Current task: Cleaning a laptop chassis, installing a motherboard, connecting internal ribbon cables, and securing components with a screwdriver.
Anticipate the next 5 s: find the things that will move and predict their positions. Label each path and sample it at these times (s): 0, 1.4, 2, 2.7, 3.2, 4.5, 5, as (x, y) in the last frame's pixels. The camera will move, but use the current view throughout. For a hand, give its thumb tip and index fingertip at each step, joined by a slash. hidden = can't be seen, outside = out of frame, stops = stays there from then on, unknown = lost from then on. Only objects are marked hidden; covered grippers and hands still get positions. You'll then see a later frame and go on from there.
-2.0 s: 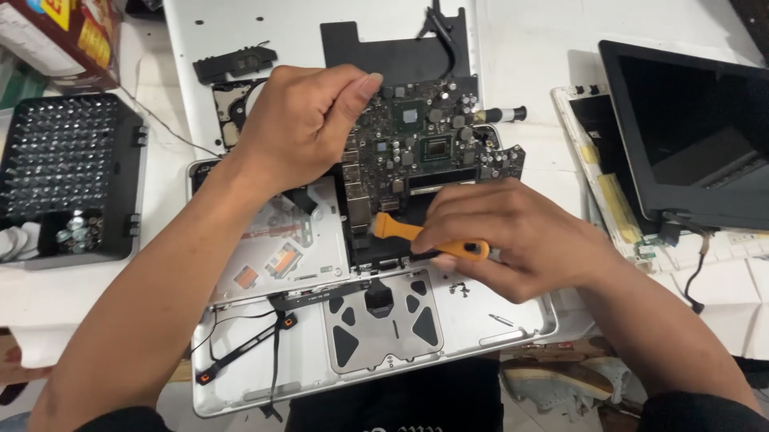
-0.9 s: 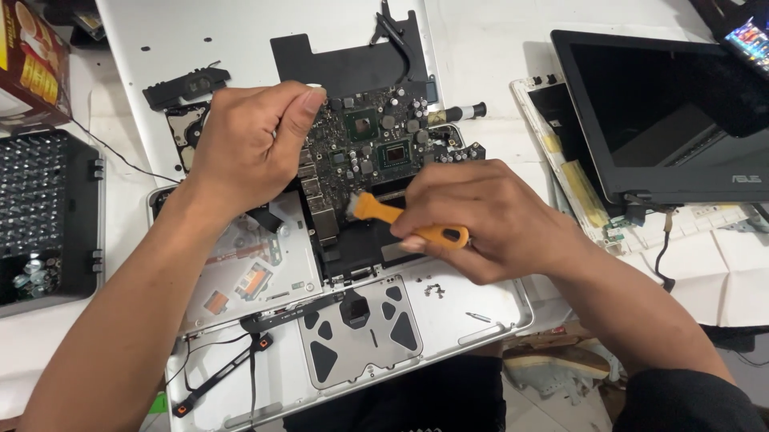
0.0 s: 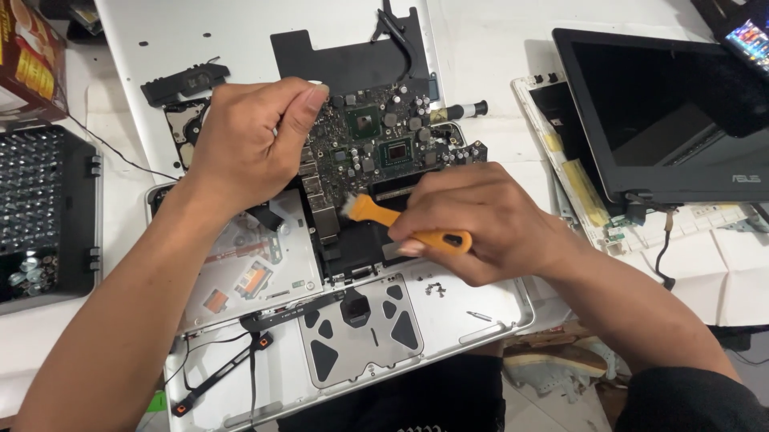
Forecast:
orange-handled cleaning brush: (406, 223) (404, 208) (397, 214) (389, 195) (393, 197) (399, 163) (416, 171)
laptop motherboard: (380, 148) (379, 147) (380, 149) (379, 148) (374, 155) (363, 157) (364, 157)
left hand: (319, 95)/(297, 134) (320, 96)/(317, 120) (325, 99)/(325, 118) (327, 98)/(328, 114) (327, 100)/(313, 131) (324, 99)/(327, 121) (327, 99)/(311, 132)
right hand: (404, 244)/(399, 238) (400, 231)/(394, 224) (399, 239)/(393, 234) (402, 235)/(376, 212) (409, 238)/(381, 217) (412, 203)/(390, 177) (432, 204)/(414, 178)

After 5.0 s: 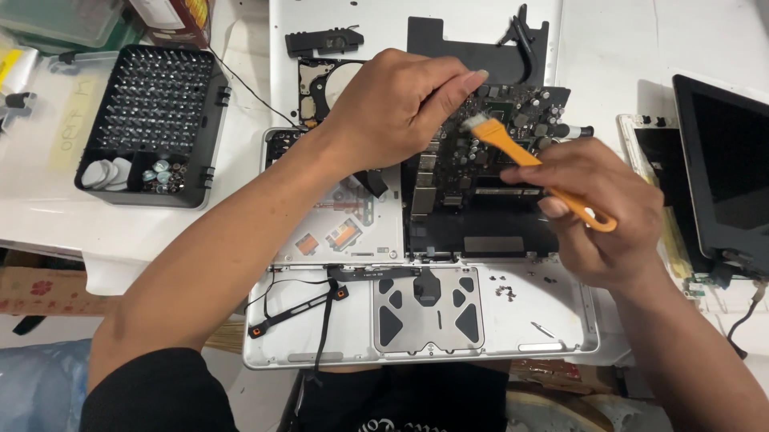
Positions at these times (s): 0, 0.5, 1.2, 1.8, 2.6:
orange-handled cleaning brush: (540, 170) (563, 170) (556, 157) (603, 147) (633, 146)
left hand: (474, 83)/(440, 112) (472, 83)/(439, 114) (471, 83)/(430, 114) (472, 83)/(433, 115) (469, 85)/(455, 104)
right hand: (550, 205)/(530, 177) (574, 193)/(547, 177) (560, 191)/(538, 168) (615, 166)/(585, 149) (655, 148)/(611, 131)

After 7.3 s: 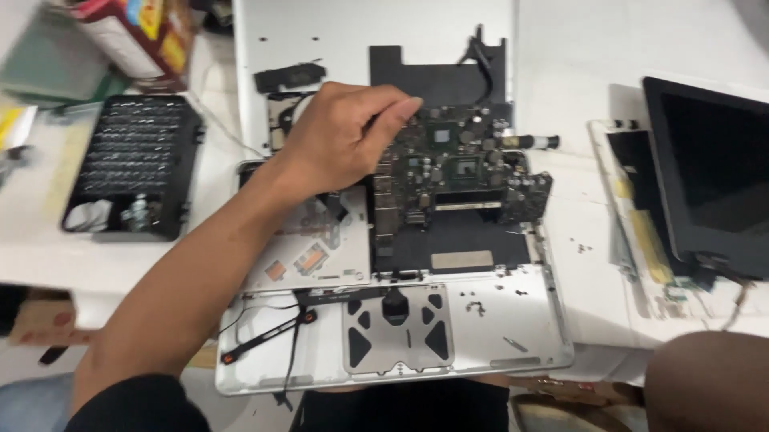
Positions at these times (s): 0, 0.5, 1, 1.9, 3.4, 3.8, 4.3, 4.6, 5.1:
orange-handled cleaning brush: hidden hidden hidden (597, 140) (591, 141) (580, 148) (579, 150) (576, 147) (578, 135)
left hand: (416, 109)/(399, 137) (419, 117)/(420, 122) (421, 114)/(406, 141) (421, 114)/(415, 132) (420, 110)/(410, 131) (421, 113)/(415, 128) (420, 112)/(412, 130) (420, 113)/(410, 132) (420, 112)/(406, 135)

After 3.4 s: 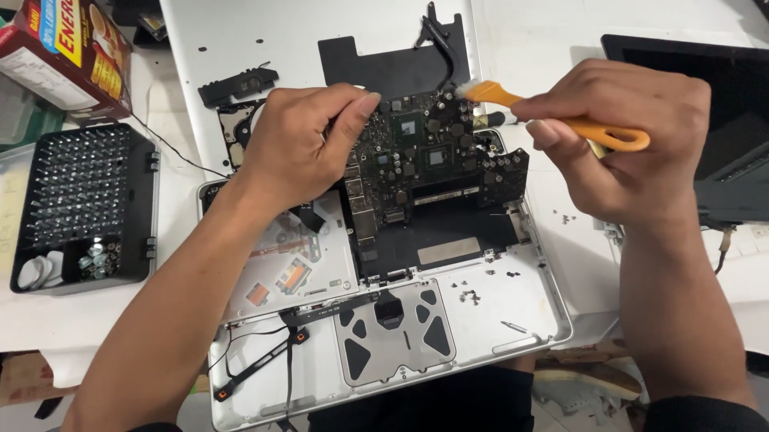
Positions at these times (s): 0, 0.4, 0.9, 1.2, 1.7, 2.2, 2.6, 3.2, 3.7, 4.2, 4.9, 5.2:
orange-handled cleaning brush: (553, 115) (543, 123) (542, 126) (538, 123) (539, 110) (564, 109) (546, 122) (484, 151) (439, 165) (434, 184) (440, 207) (443, 208)
right hand: (533, 120)/(516, 115) (527, 120)/(515, 121) (524, 115)/(522, 130) (520, 114)/(515, 123) (518, 110)/(516, 100) (544, 104)/(537, 103) (529, 118)/(521, 116) (474, 161)/(469, 152) (438, 197)/(429, 180) (433, 215)/(420, 203) (432, 230)/(426, 228) (430, 222)/(432, 229)

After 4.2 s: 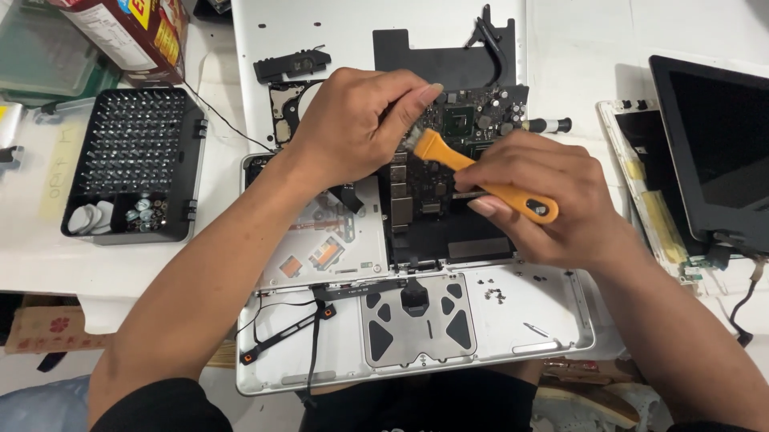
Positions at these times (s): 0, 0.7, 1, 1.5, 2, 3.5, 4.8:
orange-handled cleaning brush: (481, 176) (485, 199) (489, 200) (495, 196) (554, 177) (604, 161) (558, 160)
right hand: (476, 207)/(464, 194) (475, 220)/(468, 219) (475, 212)/(474, 220) (482, 213)/(479, 218) (532, 181)/(536, 200) (582, 133)/(609, 187) (527, 165)/(521, 158)

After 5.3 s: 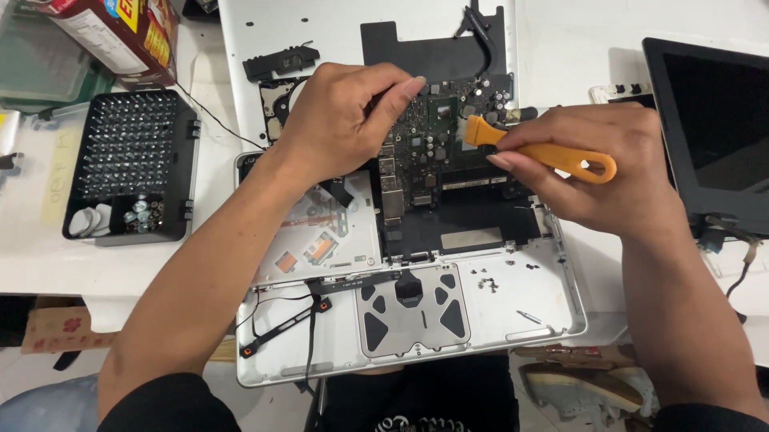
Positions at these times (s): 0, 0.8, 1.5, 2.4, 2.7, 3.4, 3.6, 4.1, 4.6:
orange-handled cleaning brush: (536, 149) (539, 150) (552, 145) (561, 126) (579, 112) (599, 110) (565, 132) hidden hidden
laptop motherboard: (453, 140) (453, 141) (455, 140) (455, 140) (453, 142) (450, 143) (448, 145) (459, 143) (470, 140)
left hand: (417, 88)/(410, 103) (417, 89)/(408, 106) (418, 90)/(412, 105) (418, 91)/(412, 105) (419, 92)/(412, 106) (421, 100)/(415, 102) (427, 106)/(420, 98) (432, 110)/(425, 88) (429, 89)/(427, 106)
right hand: (493, 162)/(504, 149) (500, 158)/(509, 145) (508, 145)/(517, 142) (525, 121)/(528, 124) (542, 104)/(551, 111) (568, 85)/(606, 139) (551, 91)/(588, 92) (526, 136)/(512, 121) (516, 136)/(519, 146)

